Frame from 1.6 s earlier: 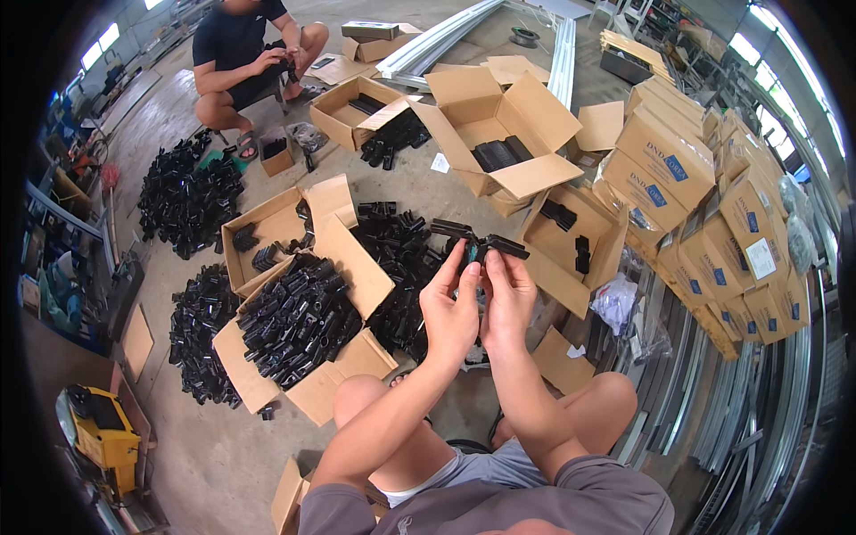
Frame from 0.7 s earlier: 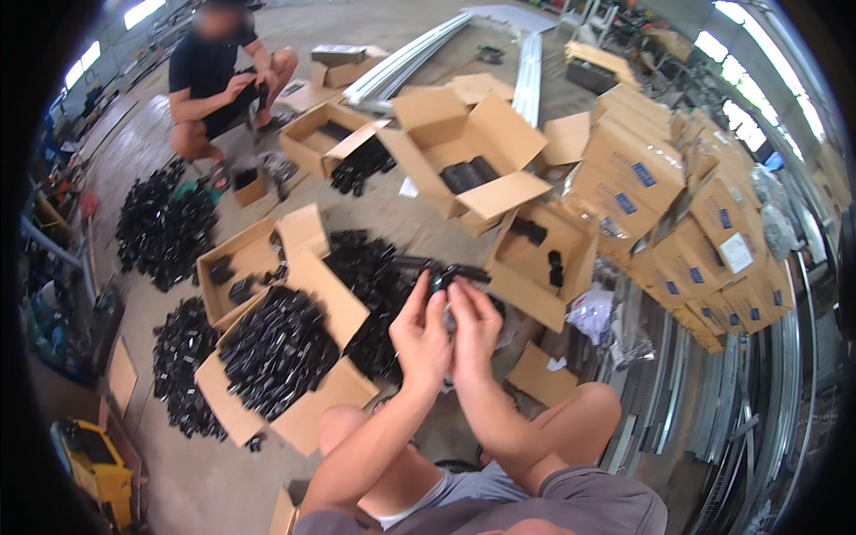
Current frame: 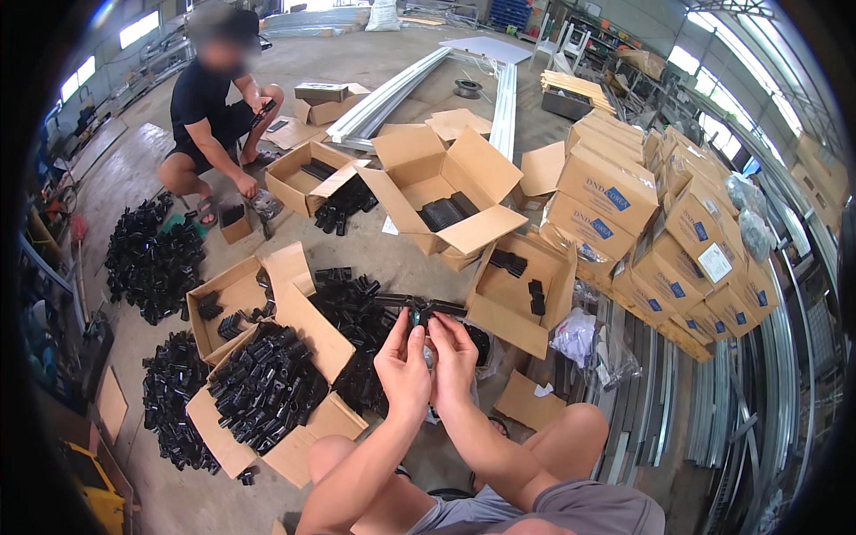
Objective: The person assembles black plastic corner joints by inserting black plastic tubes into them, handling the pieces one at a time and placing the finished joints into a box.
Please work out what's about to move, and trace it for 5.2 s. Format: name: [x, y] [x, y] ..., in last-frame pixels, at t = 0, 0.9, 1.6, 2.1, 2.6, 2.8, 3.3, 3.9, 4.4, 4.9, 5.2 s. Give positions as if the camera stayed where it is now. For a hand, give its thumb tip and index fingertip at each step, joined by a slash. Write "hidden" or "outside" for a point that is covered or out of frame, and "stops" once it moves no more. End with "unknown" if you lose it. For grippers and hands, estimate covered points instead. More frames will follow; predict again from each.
black T-shaped joint half: [420, 310] [424, 310] [435, 312] [454, 318] [446, 333] [442, 331] [447, 324] [463, 308] [455, 319] stops
black T-shaped joint half: [536, 297] [536, 297] [536, 297] [536, 297] [536, 297] [536, 297] [536, 294] [524, 283] [471, 329] [450, 328] [448, 327]
left hand: [419, 328]/[407, 308] [425, 329]/[413, 308] [436, 331]/[423, 311] [459, 348]/[447, 321] [455, 358]/[446, 331] [452, 350]/[443, 328] [454, 336]/[451, 320] [464, 314]/[468, 305] [455, 322]/[462, 316] [444, 318]/[448, 309] [455, 323]/[457, 313]
right hand: [435, 321]/[433, 318] [440, 319]/[438, 317] [467, 317]/[460, 316] [483, 314]/[479, 298] [463, 327]/[465, 312] [461, 329]/[459, 319] [534, 307]/[538, 306] [537, 285]/[537, 284] [504, 328]/[502, 325] [495, 340]/[486, 334] [478, 335]/[471, 314]

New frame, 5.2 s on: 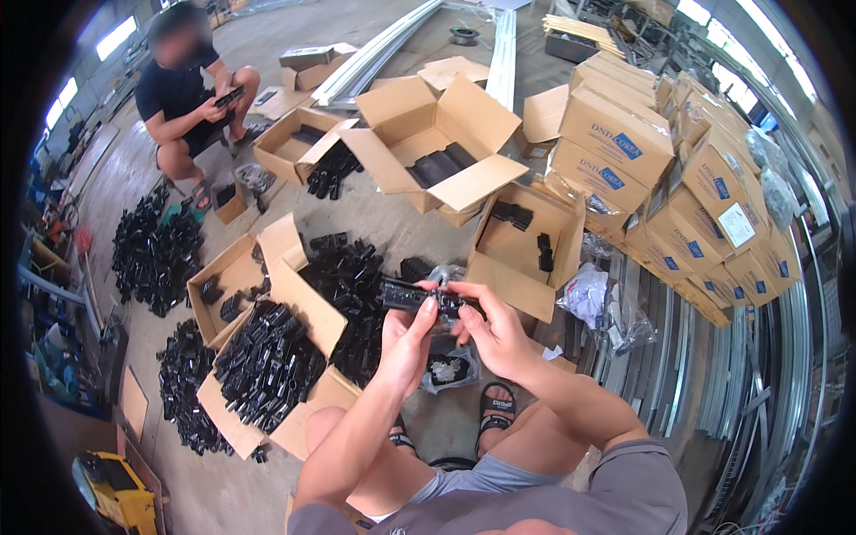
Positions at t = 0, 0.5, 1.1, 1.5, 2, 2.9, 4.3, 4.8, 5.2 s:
black T-shaped joint half: [431, 292] [462, 316] [468, 331] [454, 299] hidden hidden [459, 340] [443, 343] [443, 344]
black T-shaped joint half: [428, 302] [462, 326] [469, 328] [470, 301] hidden hidden [459, 331] [440, 336] [440, 337]
left hand: [434, 299]/[439, 285] [471, 336]/[450, 279] [471, 339]/[474, 328] [441, 318]/[447, 313] [436, 325]/[432, 318] [449, 322]/[449, 315] [459, 342]/[463, 336] [449, 346]/[451, 338] [447, 345]/[448, 337]
right hand: [462, 311]/[456, 286] [494, 297]/[490, 300] [468, 297]/[476, 306] [451, 303]/[452, 295] [454, 312]/[454, 309] [457, 304]/[455, 295] [474, 333]/[472, 301] [462, 332]/[460, 308] [461, 333]/[461, 306]

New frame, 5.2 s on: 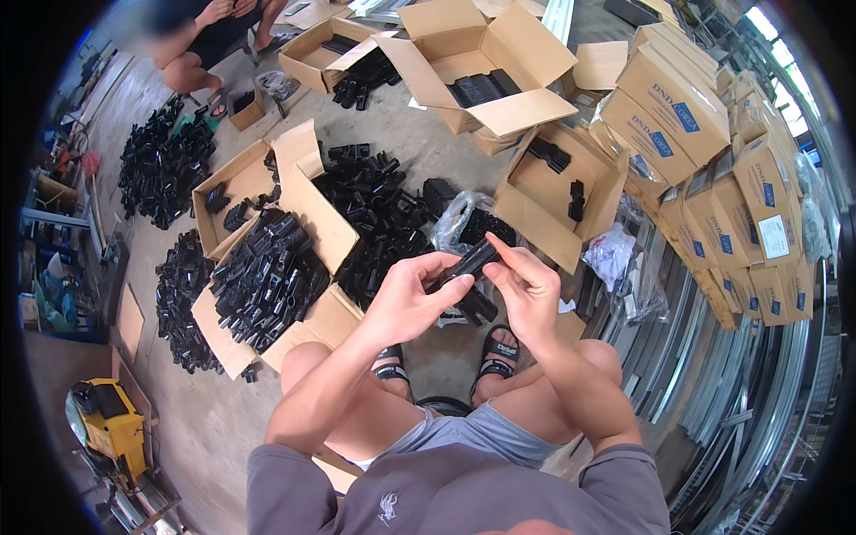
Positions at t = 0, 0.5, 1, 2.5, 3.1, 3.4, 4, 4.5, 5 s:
black T-shaped joint half: [464, 277] [428, 239] [442, 234] hidden [417, 265] [427, 276] [453, 284] [449, 275] [463, 264]
black T-shaped joint half: [463, 269] [427, 228] [441, 227] hidden [416, 259] [428, 270] [453, 279] [450, 268] [464, 258]
small black bolt: hidden hidden hidden hidden [419, 244] [435, 260] hidden hidden hidden
left hand: [469, 279]/[470, 270] [435, 239]/[435, 229] [450, 248]/[435, 222] [433, 216]/[424, 215] [427, 280]/[412, 250] [438, 289]/[428, 261] [463, 296]/[457, 267] [454, 289]/[439, 264] [456, 274]/[449, 256]
right hand: [486, 268]/[490, 237] [494, 266]/[494, 262] [489, 234]/[490, 222] [450, 125]/[452, 112] [437, 240]/[431, 232] [451, 265]/[448, 258] [474, 278]/[473, 270] [480, 267]/[483, 225] [489, 264]/[481, 235]

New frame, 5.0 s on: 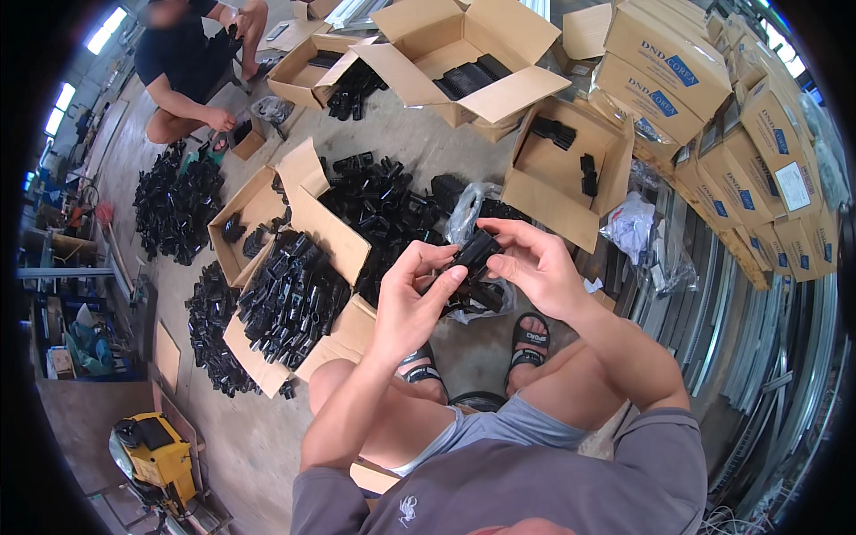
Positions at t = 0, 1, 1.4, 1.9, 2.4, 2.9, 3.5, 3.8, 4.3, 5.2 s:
black T-shaped joint half: [468, 262] [475, 264] [474, 267] [478, 264] [480, 268] [445, 255] [453, 248] [450, 241] [445, 235] [461, 234]
black T-shaped joint half: [468, 255] [475, 258] [475, 260] [480, 259] [483, 264] [449, 253] [458, 247] [455, 240] [451, 234] [470, 233]
left hand: [462, 273]/[454, 256] [474, 270]/[465, 253] [472, 270]/[461, 254] [478, 276]/[471, 263] [481, 272]/[474, 264] [428, 232]/[437, 235] [438, 234]/[443, 229] [436, 228]/[441, 222] [431, 224]/[435, 220] [460, 247]/[448, 230]
right hand: [493, 260]/[482, 230] [509, 252]/[502, 230] [511, 252]/[501, 229] [502, 250]/[498, 236] [496, 242]/[498, 244] [489, 284]/[492, 278] [471, 288]/[474, 284] [474, 289]/[475, 284] [476, 289]/[473, 286] [486, 247]/[484, 239]

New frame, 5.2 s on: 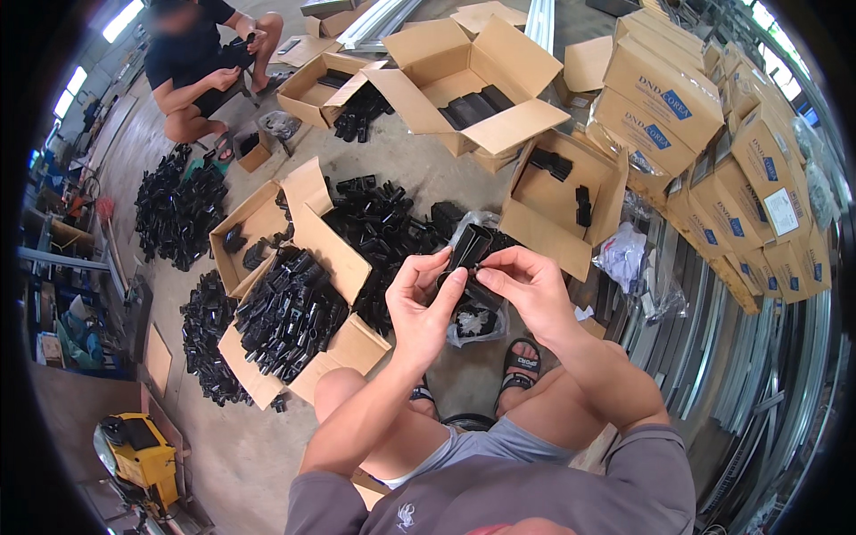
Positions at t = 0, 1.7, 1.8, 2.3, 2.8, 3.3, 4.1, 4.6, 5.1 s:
black T-shaped joint half: [461, 261] [467, 269] [469, 267] [466, 265] [468, 267] [492, 302] [493, 299] [487, 303] [475, 279]
black T-shaped joint half: [469, 259] [476, 269] [476, 268] [475, 266] [477, 267] [497, 306] [497, 302] [491, 308] [483, 282]
left hand: [460, 272]/[449, 256] [470, 281]/[458, 266] [469, 278]/[458, 261] [466, 277]/[455, 261] [468, 281]/[458, 265] [507, 336]/[480, 277] [481, 324]/[479, 290] [483, 340]/[474, 302] [480, 313]/[475, 280]
right hand: [484, 274]/[482, 266] [486, 272]/[480, 272] [484, 274]/[481, 271] [488, 271]/[484, 269] [484, 273]/[482, 267] [507, 248]/[509, 262] [509, 253]/[511, 261] [508, 260]/[509, 269] [479, 297]/[477, 269]

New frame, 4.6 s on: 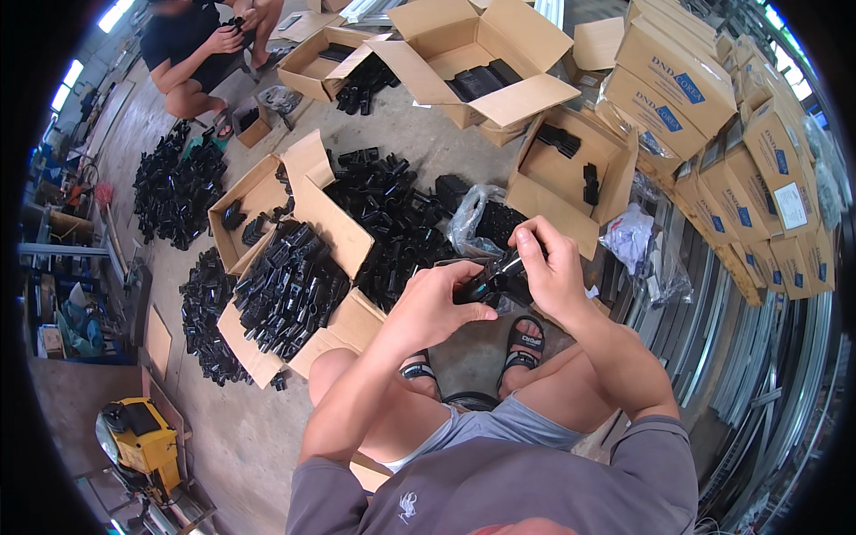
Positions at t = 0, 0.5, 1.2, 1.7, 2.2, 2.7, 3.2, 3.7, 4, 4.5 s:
black T-shaped joint half: [495, 277] [483, 251] [489, 255] [438, 225] [443, 226] [449, 217] [434, 249] [437, 260] [433, 259] [426, 203]
black T-shaped joint half: [499, 282] [491, 255] [495, 257] [444, 230] [447, 231] [453, 222] [437, 254] [440, 265] [437, 265] [433, 205]
left hand: [490, 316]/[481, 276] [487, 287]/[482, 253] [487, 297]/[485, 267] [435, 265]/[424, 232] [430, 257]/[420, 229] [435, 249]/[427, 219] [435, 270]/[429, 241] [434, 278]/[430, 253] [436, 277]/[425, 250] [414, 236]/[406, 225]
right hand: [519, 233]/[519, 242] [487, 270]/[485, 241] [493, 275]/[491, 253] [518, 221]/[523, 227] [506, 232]/[516, 220] [515, 215]/[517, 216] [448, 243]/[440, 234] [445, 260]/[443, 251] [447, 251]/[446, 241] [488, 291]/[490, 288]

